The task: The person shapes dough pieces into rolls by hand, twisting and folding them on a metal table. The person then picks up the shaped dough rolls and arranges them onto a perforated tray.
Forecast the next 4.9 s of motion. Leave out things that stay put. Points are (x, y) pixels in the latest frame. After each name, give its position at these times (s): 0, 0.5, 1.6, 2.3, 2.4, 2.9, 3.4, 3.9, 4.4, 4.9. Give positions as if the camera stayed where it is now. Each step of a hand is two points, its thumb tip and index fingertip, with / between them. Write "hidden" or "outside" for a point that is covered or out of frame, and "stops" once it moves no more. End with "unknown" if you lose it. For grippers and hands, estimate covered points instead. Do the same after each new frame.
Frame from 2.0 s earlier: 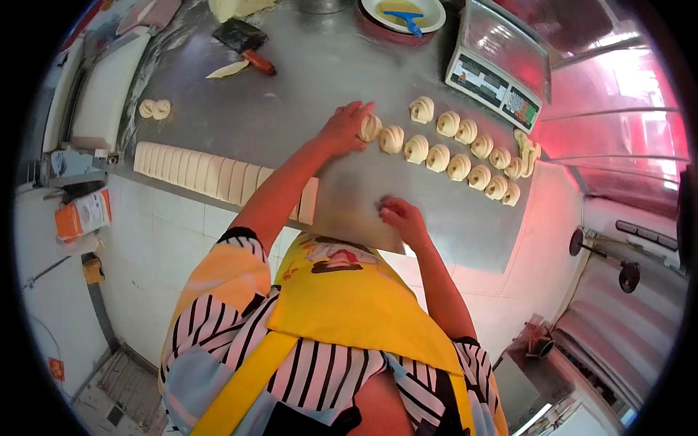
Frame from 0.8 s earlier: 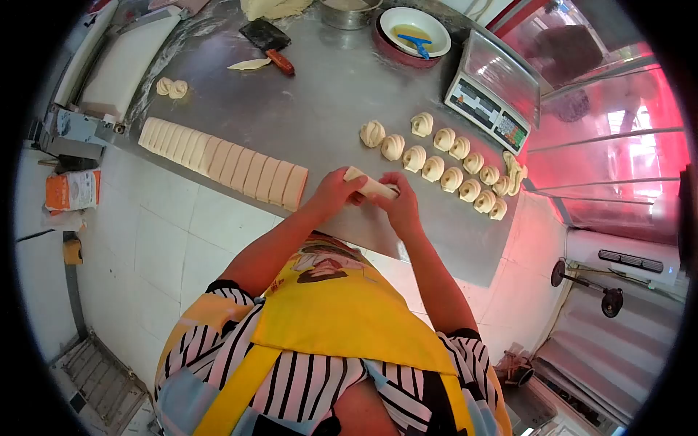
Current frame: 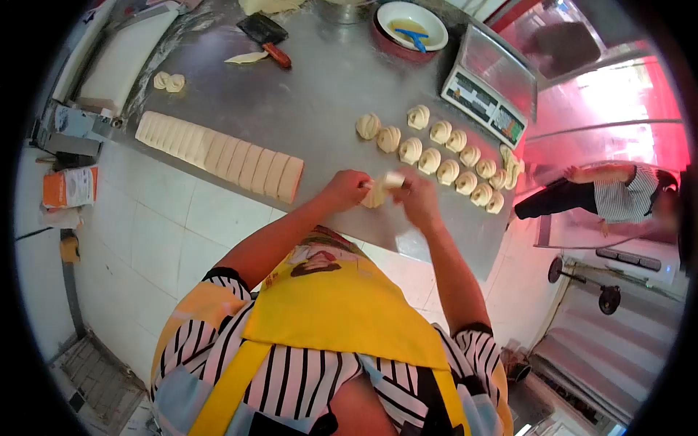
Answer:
dough piece: (381, 190) (382, 196) (375, 200) (403, 203) (419, 202) (437, 199) stops
dough piece: (290, 180) (290, 180) (290, 180) (290, 180) (290, 180) (290, 180) (287, 185) (359, 174) (379, 189) (385, 192)
left hand: (369, 192)/(370, 187) (377, 193)/(382, 181) (368, 199)/(367, 191) (398, 198)/(396, 191) (414, 195)/(410, 190) (356, 174)/(354, 166) (260, 165)/(264, 158) (334, 158)/(349, 168) (371, 183)/(369, 187) (371, 201)/(373, 195)
right hand: (390, 191)/(390, 181) (389, 184)/(379, 191) (385, 202)/(389, 196) (409, 208)/(412, 204) (426, 205)/(429, 202) (454, 204)/(454, 198) (289, 180)/(288, 160) (363, 182)/(372, 168) (388, 200)/(395, 186) (389, 190)/(391, 180)

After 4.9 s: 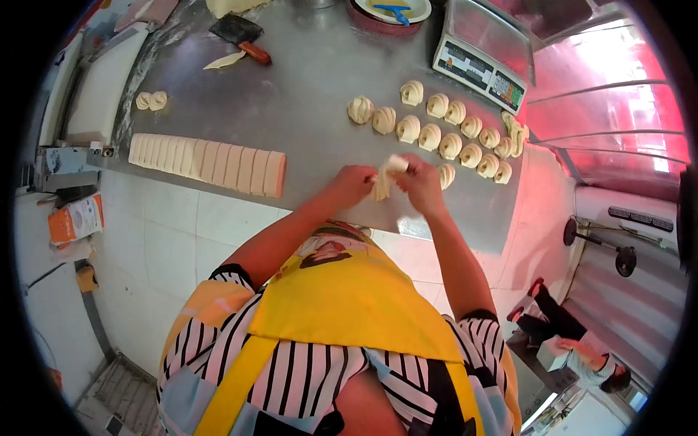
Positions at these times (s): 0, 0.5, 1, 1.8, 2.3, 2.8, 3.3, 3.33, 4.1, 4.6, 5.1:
dough piece: (386, 178) (383, 183) (380, 183) (383, 186) (422, 168) stops
dough piece: (275, 174) (275, 174) (275, 174) (275, 174) (275, 174) (275, 174) (291, 166) (300, 162) (359, 175) (364, 178) (375, 187)
left hand: (373, 188)/(375, 181) (377, 181)/(378, 167) (370, 180)/(370, 178) (374, 188)/(372, 183) (413, 168)/(409, 163) (340, 190)/(339, 181) (294, 178)/(289, 160) (298, 179)/(294, 159) (348, 163)/(356, 170) (352, 171)/(354, 166) (367, 184)/(368, 170)
right hand: (390, 176)/(391, 164) (391, 169)/(379, 178) (385, 184)/(383, 185) (392, 187)/(394, 184) (440, 208)/(439, 204) (333, 171)/(339, 161) (297, 167)/(303, 151) (305, 166)/(310, 152) (375, 187)/(371, 165) (376, 193)/(371, 174) (378, 171)/(368, 179)

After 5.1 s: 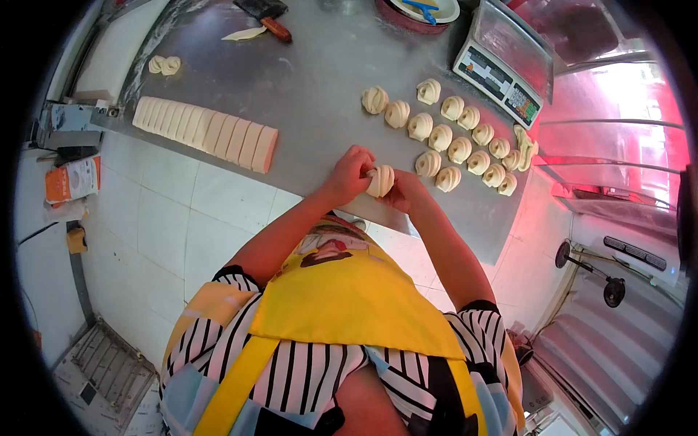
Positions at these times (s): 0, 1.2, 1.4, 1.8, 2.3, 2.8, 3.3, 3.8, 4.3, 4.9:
dough piece: (380, 180) (374, 178) (373, 176) (376, 173) (406, 152) stops
dough piece: (264, 149) (264, 149) (264, 149) (264, 149) (264, 149) (259, 154) (358, 145) (380, 164) (397, 178) (382, 180)
left hand: (372, 175)/(375, 161) (366, 176)/(364, 168) (366, 172)/(360, 166) (373, 167)/(368, 160) (376, 159)/(375, 144) (292, 162)/(297, 154) (348, 149)/(350, 138) (377, 153)/(372, 152) (383, 183)/(385, 176) (378, 176)/(382, 169)
right hand: (385, 164)/(373, 171) (379, 183)/(383, 171) (382, 181)/(385, 171) (382, 179)/(386, 170) (384, 170)/(382, 171) (262, 158)/(268, 138) (363, 154)/(367, 145) (393, 164)/(393, 169) (409, 185)/(414, 175) (389, 173)/(379, 178)

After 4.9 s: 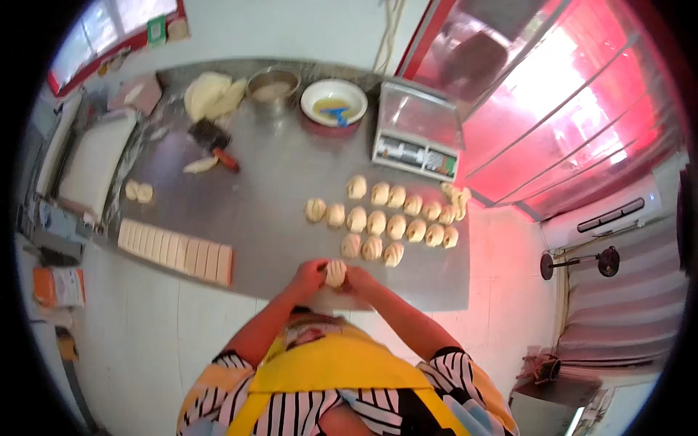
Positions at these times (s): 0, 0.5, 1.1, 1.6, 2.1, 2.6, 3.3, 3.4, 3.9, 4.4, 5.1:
dough piece: (335, 272) (324, 277) (324, 275) (324, 274) (328, 243) stops
dough piece: (224, 265) (224, 265) (224, 265) (224, 265) (224, 265) (223, 267) (284, 272) (282, 272) (276, 268) (276, 269) (282, 264)
left hand: (329, 270)/(332, 264) (316, 276)/(312, 269) (317, 277)/(313, 272) (316, 274)/(311, 270) (308, 248)/(305, 239) (243, 273)/(246, 266) (277, 271)/(279, 266) (271, 266)/(280, 268) (271, 259)/(270, 252) (270, 271)/(266, 265) (276, 268)/(276, 263)
right hand: (339, 265)/(332, 271) (328, 279)/(329, 274) (330, 275)/(332, 270) (332, 273)/(335, 266) (328, 269)/(329, 269) (222, 264)/(225, 250) (290, 276)/(293, 265) (290, 284)/(290, 269) (284, 290)/(280, 271) (275, 250)/(273, 257) (286, 260)/(284, 267)

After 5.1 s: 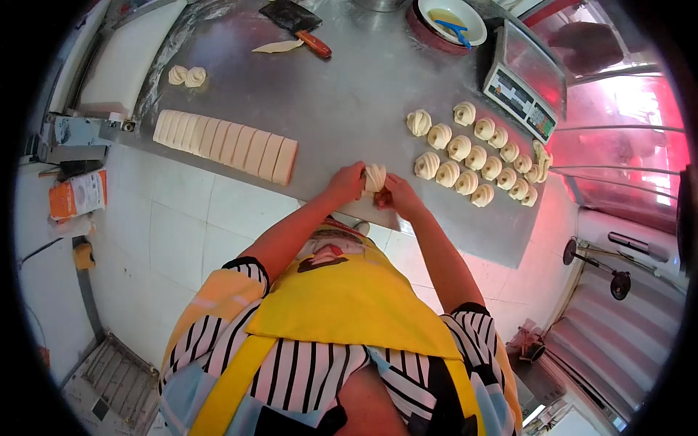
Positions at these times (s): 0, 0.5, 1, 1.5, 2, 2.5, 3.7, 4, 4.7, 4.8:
dough piece: (374, 178) (367, 192) (367, 193) (404, 157) stops
dough piece: (285, 161) (285, 161) (285, 161) (285, 161) (285, 161) (315, 152) (332, 201) (334, 194) (451, 203) (445, 201)
small dough scrap: hidden hidden hidden hidden hidden hidden hidden (367, 106) (352, 85) (352, 85)
left hand: (364, 180)/(364, 174) (361, 196)/(361, 185) (358, 191)/(355, 183) (394, 157)/(390, 151) (339, 196)/(340, 189) (299, 159)/(305, 144) (349, 178)/(351, 199) (334, 183)/(348, 186) (457, 186)/(455, 196) (450, 193)/(449, 195)
right hand: (381, 174)/(376, 181) (373, 192)/(377, 183) (377, 192)/(381, 182) (429, 182)/(432, 176) (306, 151)/(317, 137) (319, 150)/(327, 137) (358, 192)/(349, 178) (377, 116)/(389, 97) (454, 230)/(467, 225) (451, 225)/(460, 221)

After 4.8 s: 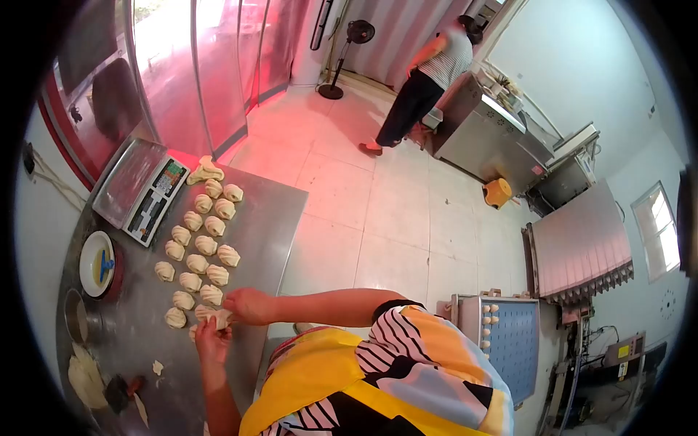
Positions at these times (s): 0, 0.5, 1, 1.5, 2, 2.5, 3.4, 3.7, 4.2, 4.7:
dough piece: (219, 319) (218, 338) (230, 337) (222, 352) (226, 353) stops
left hand: (211, 318)/(215, 315) (215, 330)/(217, 326) (225, 344)/(220, 340) (218, 354)/(218, 353) (222, 353)/(221, 348) (222, 358)/(222, 357) (224, 359)/(220, 361) stops
right hand: (235, 318)/(231, 309) (225, 340)/(211, 333) (224, 333)/(223, 339) (214, 343)/(221, 352) (228, 346)/(226, 343) (221, 347)/(227, 350) (225, 346)/(225, 347) (223, 345)/(223, 343) stops

